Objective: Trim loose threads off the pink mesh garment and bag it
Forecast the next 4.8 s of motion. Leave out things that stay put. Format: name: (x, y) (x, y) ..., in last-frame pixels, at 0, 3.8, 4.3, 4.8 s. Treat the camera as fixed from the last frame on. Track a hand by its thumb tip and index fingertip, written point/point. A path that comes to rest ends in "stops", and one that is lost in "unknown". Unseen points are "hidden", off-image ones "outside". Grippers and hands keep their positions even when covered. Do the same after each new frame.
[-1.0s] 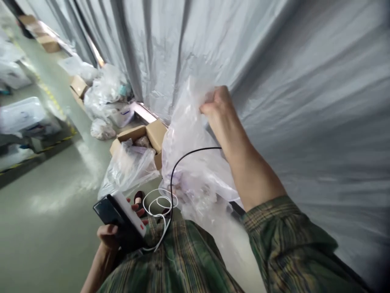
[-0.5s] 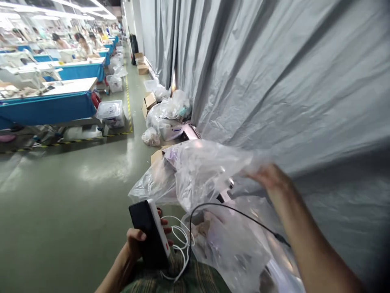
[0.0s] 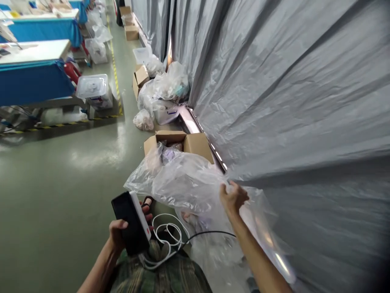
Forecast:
black phone and white power bank with cable: (130, 222) (149, 169) (162, 193) (159, 229)
clear plastic bag: (189, 181) (199, 169) stops
clear plastic bag: (229, 240) (229, 240) (240, 263) (240, 254)
left hand: (126, 227)/(139, 203) (145, 169)/(158, 161) (158, 194)/(172, 183) (158, 229)/(164, 210)
right hand: (216, 184)/(220, 179) (249, 173)/(246, 168) (234, 272)/(253, 276) (210, 246)/(208, 243)

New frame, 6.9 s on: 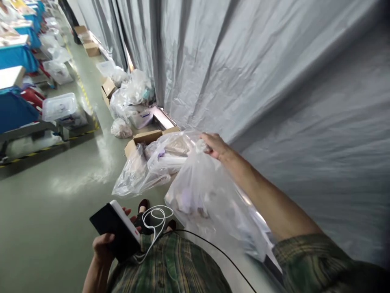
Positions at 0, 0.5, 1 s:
black phone and white power bank with cable: (116, 230) (106, 221) (116, 217)
clear plastic bag: hidden (166, 149) (149, 140)
left hand: (109, 236)/(118, 209) (102, 225)/(110, 204) (114, 218)/(121, 202)

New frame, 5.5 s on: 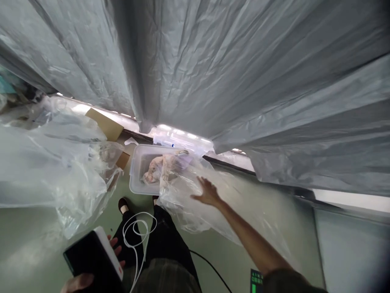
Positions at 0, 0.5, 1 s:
black phone and white power bank with cable: (93, 262) (111, 260) (128, 257)
large clear plastic bag: (204, 199) (207, 208) (206, 209)
right hand: (194, 195)/(198, 178) (181, 228)/(182, 225) (180, 228)/(182, 226)

